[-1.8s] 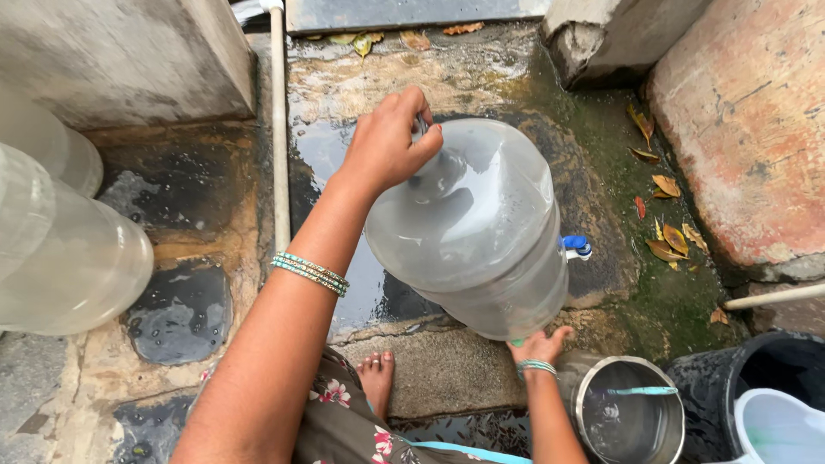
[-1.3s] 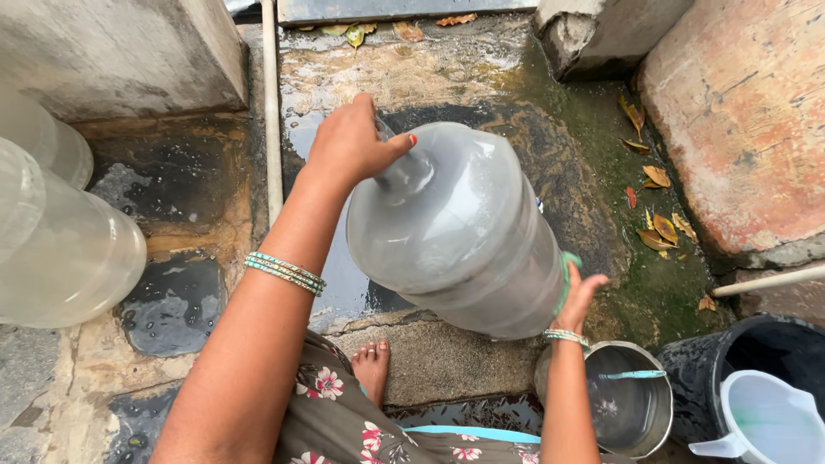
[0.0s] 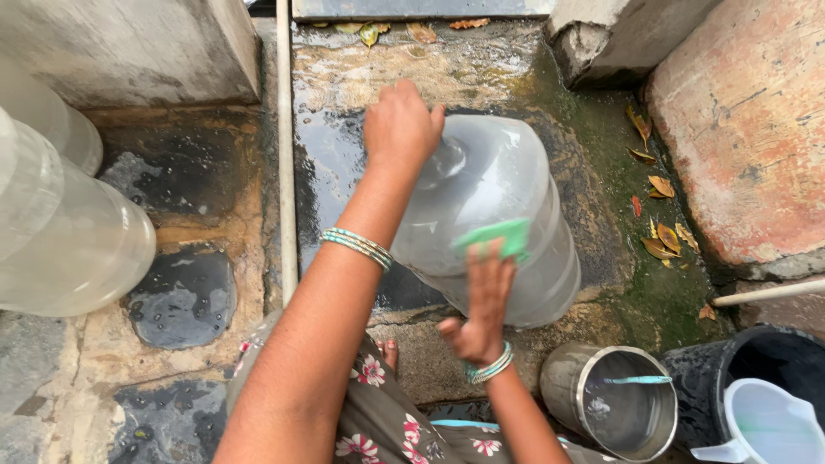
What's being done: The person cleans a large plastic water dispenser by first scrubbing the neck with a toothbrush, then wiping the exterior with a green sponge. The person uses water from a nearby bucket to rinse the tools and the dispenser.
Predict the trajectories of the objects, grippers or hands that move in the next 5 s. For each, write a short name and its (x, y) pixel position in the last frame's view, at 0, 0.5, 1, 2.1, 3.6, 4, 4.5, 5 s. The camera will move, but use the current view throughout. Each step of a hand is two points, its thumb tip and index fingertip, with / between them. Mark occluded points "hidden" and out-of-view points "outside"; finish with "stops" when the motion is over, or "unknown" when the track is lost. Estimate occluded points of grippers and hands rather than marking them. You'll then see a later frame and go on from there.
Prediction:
large clear plastic water dispenser: (487, 217) (489, 227) (516, 219) (502, 230) (463, 224) (462, 230) (493, 227) (515, 211)
green sponge: (495, 240) (531, 147) (425, 201) (559, 244) (562, 245) (524, 212) (585, 239) (506, 238)
left hand: (440, 107)/(404, 99) (495, 149)/(487, 145) (519, 140)/(508, 142) (495, 151)/(490, 153) (436, 91)/(404, 132) (443, 89)/(409, 124) (484, 137)/(472, 111) (516, 127)/(495, 84)
right hand: (447, 319)/(479, 247) (511, 181)/(516, 146) (395, 261)/(427, 206) (547, 287)/(576, 239) (590, 248)/(564, 228) (568, 268)/(543, 211) (613, 270)/(588, 225) (495, 264)/(508, 229)

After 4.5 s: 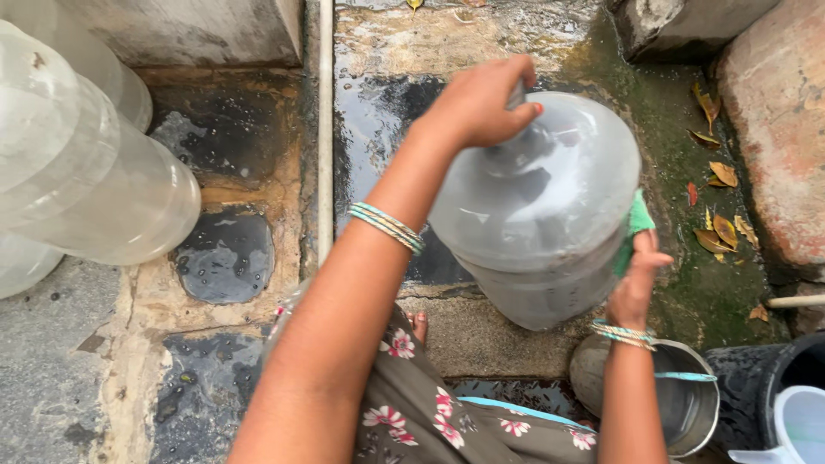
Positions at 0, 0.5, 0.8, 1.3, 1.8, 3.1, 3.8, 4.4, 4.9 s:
large clear plastic water dispenser: (536, 206) (562, 191) (553, 205) (575, 192) (572, 198) (578, 206) (572, 205) (561, 195) (546, 177)
green sponge: (634, 226) (547, 217) (620, 116) (522, 228) (603, 219) (734, 221) (641, 180) (624, 217) (612, 242)
left hand: (536, 109)/(525, 81) (572, 99)/(554, 50) (604, 142)/(607, 107) (612, 139)/(605, 109) (619, 145)/(615, 111) (598, 184)/(625, 124) (594, 180)/(616, 117) (571, 166)/(573, 111) (544, 155)/(539, 98)
right hand: (664, 260)/(638, 210) (536, 245)/(553, 209) (612, 139)/(621, 112) (509, 256)/(523, 214) (608, 234)/(620, 204) (772, 210)/(785, 184) (633, 216)/(629, 180) (682, 189)/(654, 166) (599, 277)/(626, 229)

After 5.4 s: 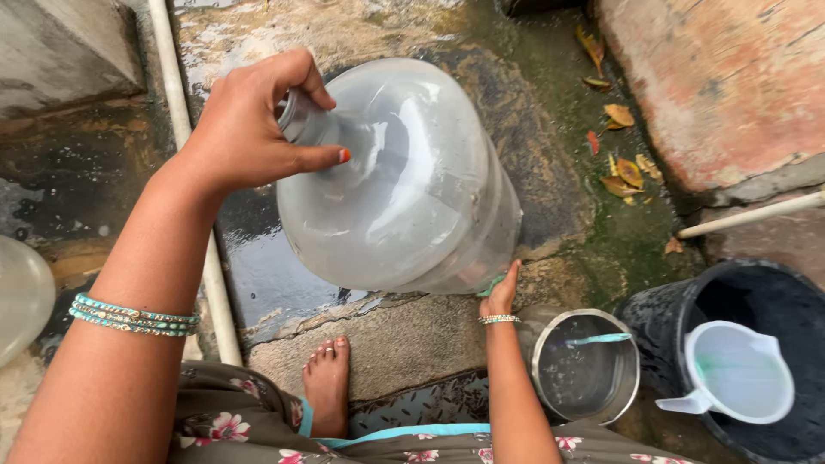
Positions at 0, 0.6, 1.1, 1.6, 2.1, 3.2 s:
large clear plastic water dispenser: (397, 180) (385, 199) (428, 199) (427, 195) (468, 204) (461, 203)
green sponge: (492, 285) (476, 313) (461, 339) stops
translucent white plastic mug: (737, 371) (737, 371) (737, 371) (740, 370) (706, 354) (754, 358)
left hand: (341, 156)/(318, 108) (349, 130)/(306, 74) (477, 139)/(449, 89) (473, 132)/(447, 79) (503, 172)/(492, 124) (522, 154)/(503, 92)
right hand: (523, 250)/(500, 238) (491, 252)/(480, 245) (473, 274)/(499, 273) (634, 366)/(686, 350) (673, 355)/(672, 348) (736, 331)/(768, 325)

